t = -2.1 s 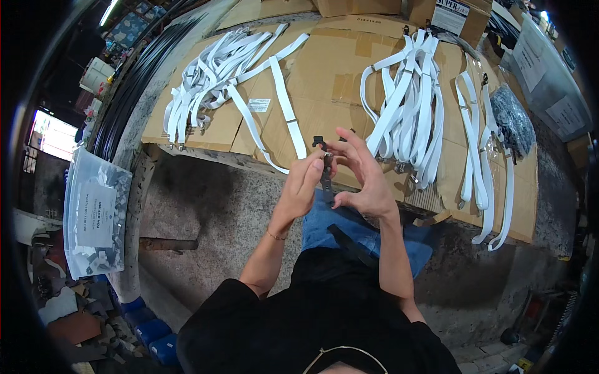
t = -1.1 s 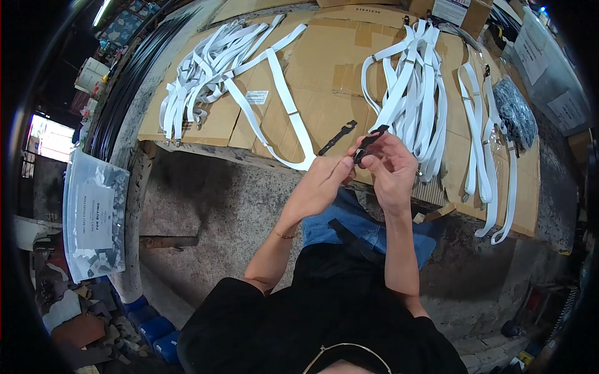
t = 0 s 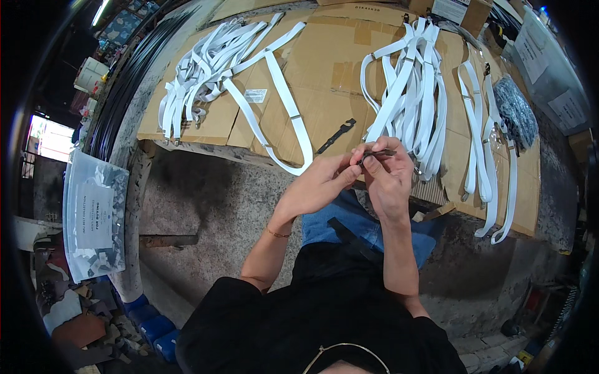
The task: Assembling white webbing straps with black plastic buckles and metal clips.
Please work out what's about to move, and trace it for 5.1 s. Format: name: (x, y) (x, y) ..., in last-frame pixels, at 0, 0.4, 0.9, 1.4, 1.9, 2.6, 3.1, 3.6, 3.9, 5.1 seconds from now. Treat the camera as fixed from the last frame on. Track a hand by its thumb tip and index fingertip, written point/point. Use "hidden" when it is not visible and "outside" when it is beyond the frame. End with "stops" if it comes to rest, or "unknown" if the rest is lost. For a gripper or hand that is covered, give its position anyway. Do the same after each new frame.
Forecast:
white suspender strap: (305, 165) (311, 147) (309, 137) (311, 141) (314, 148) (313, 143) (312, 145) (312, 152) (313, 160) (311, 148)
black plastic hanger tab: (376, 154) (382, 166) (370, 158) (374, 170) (377, 171) (388, 174) (380, 181) (391, 176) (394, 188) (389, 172)
left hand: (360, 169)/(356, 173) (360, 168)/(362, 157) (356, 169)/(365, 162) (359, 179)/(365, 175) (363, 189)/(365, 177) (363, 182)/(372, 170) (357, 187)/(367, 176) (366, 188)/(370, 169) (365, 184)/(372, 172) (370, 182)/(375, 169)
right hand: (366, 159)/(374, 148) (370, 170)/(379, 159) (364, 175)/(370, 149) (368, 176)/(368, 161) (364, 174)/(371, 164) (377, 177)/(386, 163) (366, 186)/(371, 170) (376, 180)/(391, 164) (371, 187)/(389, 178) (377, 181)/(389, 160)

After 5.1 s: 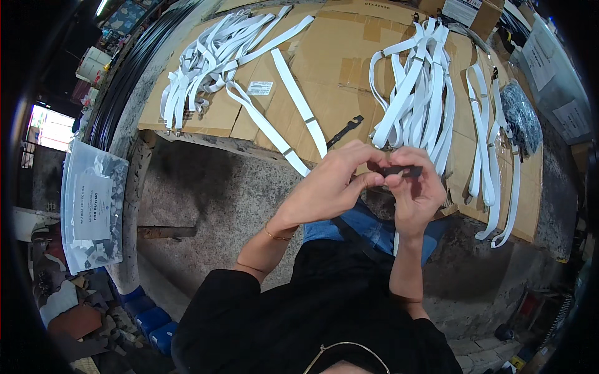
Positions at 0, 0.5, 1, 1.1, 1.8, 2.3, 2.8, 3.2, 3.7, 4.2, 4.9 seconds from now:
white suspender strap: (320, 143) (319, 140) (320, 141) (321, 141) (325, 151) (346, 159) (343, 116) (377, 69) (476, 85) (411, 91) hidden
black plastic hanger tab: (400, 171) (394, 161) (381, 163) (383, 161) (393, 172) (463, 164) (507, 95) hidden hidden (414, 15) hidden
black plastic hanger tab: (344, 132) (344, 132) (344, 132) (344, 132) (344, 132) (344, 132) (344, 132) (344, 132) (344, 132) (344, 132) (317, 131)
left hand: (380, 181)/(385, 168) (377, 181)/(379, 164) (367, 177)/(372, 160) (368, 176)/(373, 163) (370, 187)/(371, 171) (334, 161)/(345, 142) (289, 128)/(290, 118) (285, 127)/(280, 112) (371, 199)/(359, 163) (398, 146)/(377, 111) (206, 109)/(189, 112)
right hand: (388, 180)/(400, 159) (393, 162)/(398, 145) (374, 166)/(377, 153) (374, 166)/(378, 154) (383, 176)/(391, 168) (457, 172)/(466, 159) (505, 94)/(507, 88) unknown

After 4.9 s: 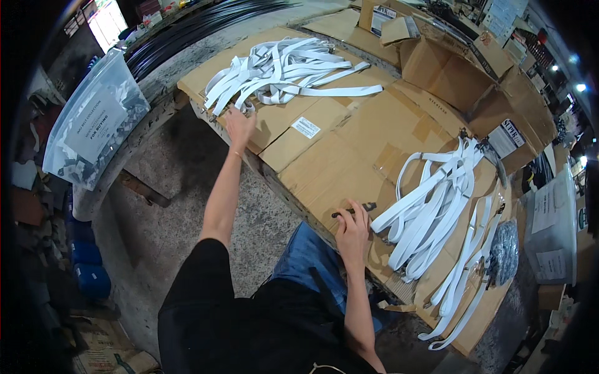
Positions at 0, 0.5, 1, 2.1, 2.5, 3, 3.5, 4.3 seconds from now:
white suspender strap: (255, 92) (281, 108) (300, 168) (339, 198) (333, 199) (330, 206) (345, 205) (340, 228)
black plastic hanger tab: (354, 210) (351, 226) (374, 270) (406, 306) (400, 303) (387, 299) (396, 311) (409, 315)
left hand: (252, 112)/(236, 105) (272, 145)/(262, 137) (298, 197)/(293, 192) (329, 227)/(337, 211) (327, 235)/(335, 220) (331, 246)/(340, 229) (360, 257)/(339, 184) (360, 241)/(359, 258)
right hand: (342, 218)/(342, 211) (334, 225)/(336, 218) (359, 227)/(368, 220) (385, 249)/(390, 253) (380, 253)/(386, 257) (360, 245)/(366, 250) (374, 244)/(375, 244) (342, 290)/(389, 226)

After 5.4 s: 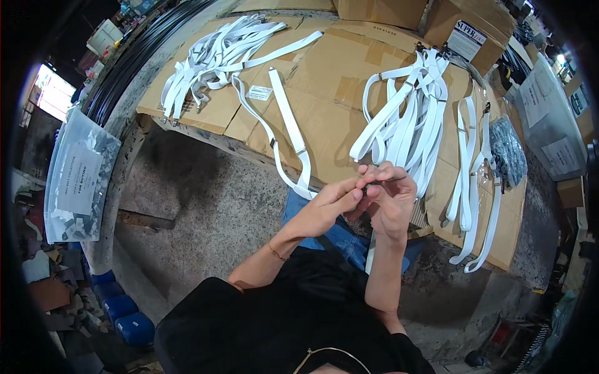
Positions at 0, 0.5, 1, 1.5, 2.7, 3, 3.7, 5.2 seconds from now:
white suspender strap: (303, 185) (302, 186) (301, 186) (302, 184) (336, 192) (391, 224) (458, 115) hidden
black plastic hanger tab: (369, 187) (387, 184) (390, 188) (388, 194) (521, 276) hidden hidden hidden
left hand: (362, 188)/(372, 199) (368, 196)/(374, 190) (369, 196)/(373, 181) (367, 202)/(370, 189) (338, 190)/(334, 161) (345, 225)/(349, 213) (382, 220)/(378, 195) (300, 187)/(296, 149)
right hand: (367, 189)/(375, 176) (379, 191)/(387, 168) (378, 194)/(385, 182) (379, 201)/(386, 186) (512, 289)/(530, 274) unknown

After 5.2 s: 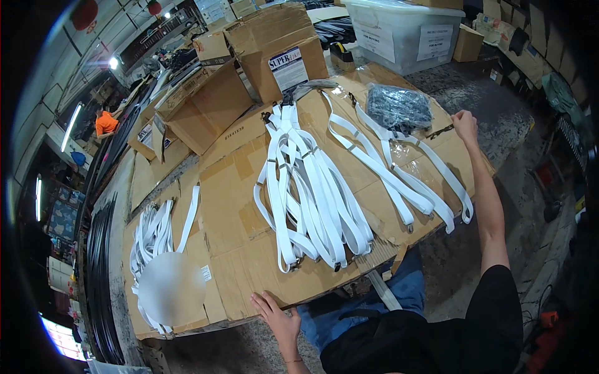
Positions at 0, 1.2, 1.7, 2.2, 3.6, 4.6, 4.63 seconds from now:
white suspender strap: hidden (167, 281) (163, 301) (163, 295) (205, 334) (259, 330) (260, 329)
black plastic hanger tab: (442, 131) hidden (442, 181) (394, 250) (288, 326) (295, 308) (297, 308)
left hand: (293, 310)/(262, 293) (180, 305)/(173, 307) (192, 315)/(187, 316) (185, 310)/(182, 313) (251, 335)/(245, 334) (274, 324)/(279, 287) (274, 324)/(278, 288)
right hand: (454, 118)/(457, 117) (501, 178)/(496, 178) (446, 177)/(438, 169) (394, 255)/(386, 246) (313, 314)/(302, 319) (309, 305)/(312, 299) (311, 305)/(313, 299)

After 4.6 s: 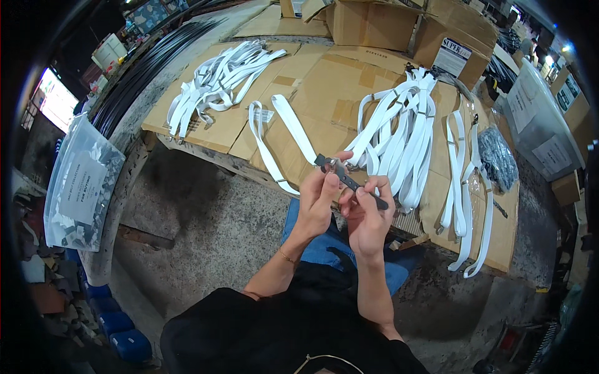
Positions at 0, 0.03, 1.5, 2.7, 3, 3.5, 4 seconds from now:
white suspender strap: (301, 173) (301, 173) (322, 204) (321, 213) stops
black plastic hanger tab: (350, 181) (351, 183) (380, 187) (399, 211) (403, 202) (401, 202) (398, 196)
left hand: (330, 174)/(350, 158) (329, 174)/(347, 158) (363, 197)/(372, 212) (384, 222)/(381, 219) (379, 213)/(381, 202) (381, 213)/(378, 227) (382, 213)/(381, 228)
right hand: (362, 189)/(368, 187) (363, 190)/(369, 188) (363, 209)/(374, 173) (393, 210)/(396, 206) (393, 210)/(400, 193) (394, 223)/(398, 196) (396, 229)/(399, 192)

